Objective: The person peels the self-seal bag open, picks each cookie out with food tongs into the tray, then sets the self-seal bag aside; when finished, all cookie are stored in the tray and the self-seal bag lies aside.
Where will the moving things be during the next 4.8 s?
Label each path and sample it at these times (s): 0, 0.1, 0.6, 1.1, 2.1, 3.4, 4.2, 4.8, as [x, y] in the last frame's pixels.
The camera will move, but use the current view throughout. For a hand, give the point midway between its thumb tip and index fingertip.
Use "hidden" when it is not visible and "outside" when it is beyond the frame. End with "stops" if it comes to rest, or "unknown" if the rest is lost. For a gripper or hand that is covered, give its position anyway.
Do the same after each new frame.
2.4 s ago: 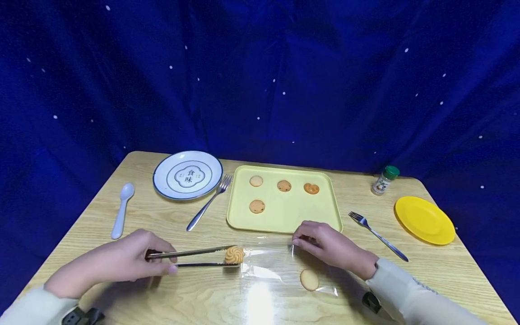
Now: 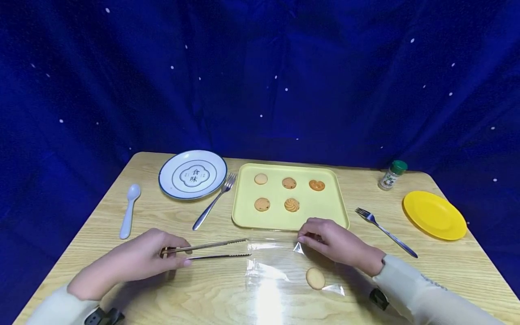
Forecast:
metal food tongs: [205, 252] [206, 256] [254, 269] [274, 270] [235, 266] [291, 214] [273, 196] [205, 255]
plain pale round cookie: [315, 278] [315, 278] [315, 278] [315, 278] [278, 267] [322, 208] stops
clear self-seal bag: [294, 267] [294, 267] [293, 267] [295, 266] [297, 268] [296, 266] [300, 270] [307, 270]
left hand: [197, 256] [199, 260] [239, 269] [259, 269] [218, 271] [284, 221] [261, 209] [201, 268]
right hand: [298, 237] [297, 237] [296, 237] [296, 238] [298, 239] [299, 241] [301, 242] [308, 242]

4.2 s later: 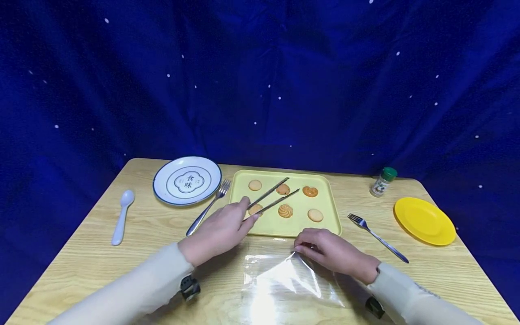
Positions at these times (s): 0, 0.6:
metal food tongs: [266, 201] [198, 260]
left hand: [254, 213] [193, 274]

